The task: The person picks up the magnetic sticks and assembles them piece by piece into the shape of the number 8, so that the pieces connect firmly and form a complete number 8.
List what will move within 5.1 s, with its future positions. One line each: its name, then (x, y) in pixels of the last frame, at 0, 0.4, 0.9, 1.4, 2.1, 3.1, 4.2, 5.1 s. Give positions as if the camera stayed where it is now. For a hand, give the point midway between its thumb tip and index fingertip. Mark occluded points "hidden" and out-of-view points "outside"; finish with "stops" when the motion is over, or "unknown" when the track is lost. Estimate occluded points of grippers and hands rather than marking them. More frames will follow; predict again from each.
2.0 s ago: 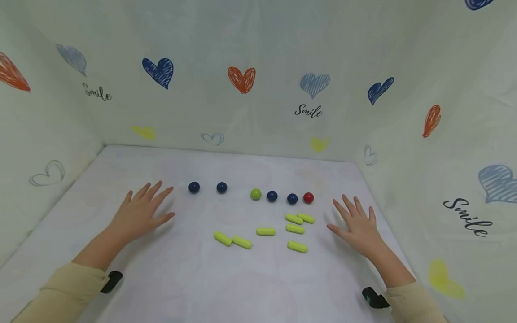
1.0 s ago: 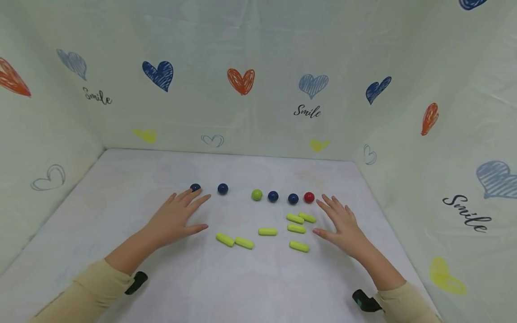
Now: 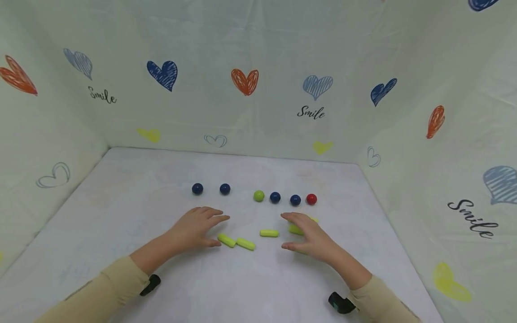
yellow-green magnetic stick: (227, 240) (227, 240) (227, 239) (226, 238) (228, 222) (236, 206) stops
left hand: (220, 234) (222, 242) (219, 243) (219, 242) (220, 226) (230, 210) stops
right hand: (279, 233) (271, 242) (267, 247) (267, 243) (264, 218) (257, 197) (253, 197) (253, 200)

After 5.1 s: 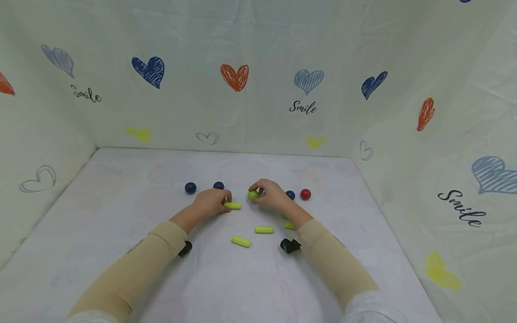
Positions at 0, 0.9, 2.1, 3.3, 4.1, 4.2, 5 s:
green magnetic ball: (253, 194) (249, 204) stops
left hand: (226, 210) (225, 210) (226, 209) (190, 194) (188, 192) (188, 192) (194, 196)
right hand: (247, 198) (244, 207) stops

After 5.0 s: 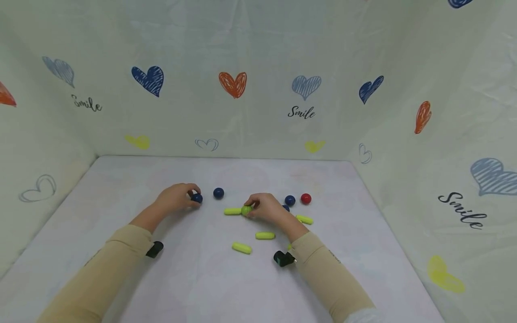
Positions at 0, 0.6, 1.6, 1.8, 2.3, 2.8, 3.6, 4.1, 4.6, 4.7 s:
dark blue magnetic ball: (196, 198) (206, 204) (219, 210) stops
left hand: (194, 202) (204, 207) (216, 210) (217, 210) (216, 210) (216, 211) (215, 210) stops
right hand: (242, 213) (243, 213) (243, 212) (243, 212) (243, 211) (243, 212) (234, 242) (232, 252) (229, 247) (228, 244)

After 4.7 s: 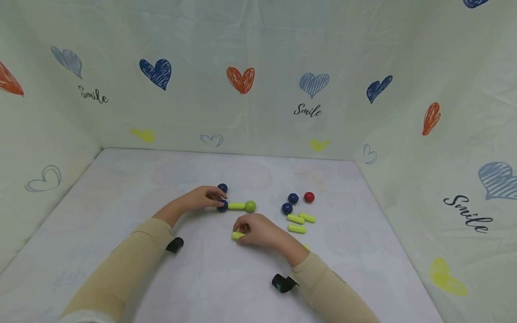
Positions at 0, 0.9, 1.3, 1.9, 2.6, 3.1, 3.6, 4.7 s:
yellow-green magnetic stick: (239, 236) (233, 226) (228, 223) (224, 222) stops
right hand: (232, 240) (225, 226) (223, 220) (220, 218) (218, 217) (217, 217) (222, 219) (263, 207)

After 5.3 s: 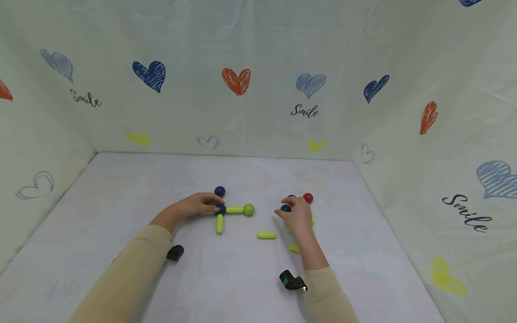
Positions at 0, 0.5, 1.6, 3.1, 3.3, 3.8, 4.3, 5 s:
dark blue magnetic ball: (286, 209) (286, 210) (275, 211) (237, 227) (234, 230) (227, 235) (223, 237) (221, 239)
right hand: (276, 208) (281, 210) (270, 212) (229, 230) (226, 233) (220, 239) (218, 241) (216, 243)

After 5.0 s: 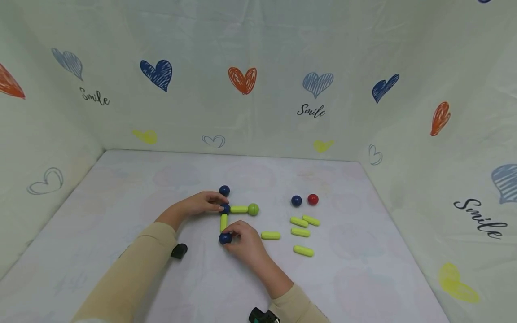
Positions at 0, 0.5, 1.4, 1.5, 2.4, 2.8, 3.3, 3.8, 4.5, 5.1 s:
yellow-green magnetic stick: (271, 235) (271, 235) (271, 235) (271, 235) (271, 235) (269, 234) (268, 235) (261, 234) (248, 233) (241, 235)
right hand: (219, 243) (219, 242) (239, 232) (240, 232) (257, 236) (260, 238) (261, 238) (253, 236) (240, 236) (234, 239)

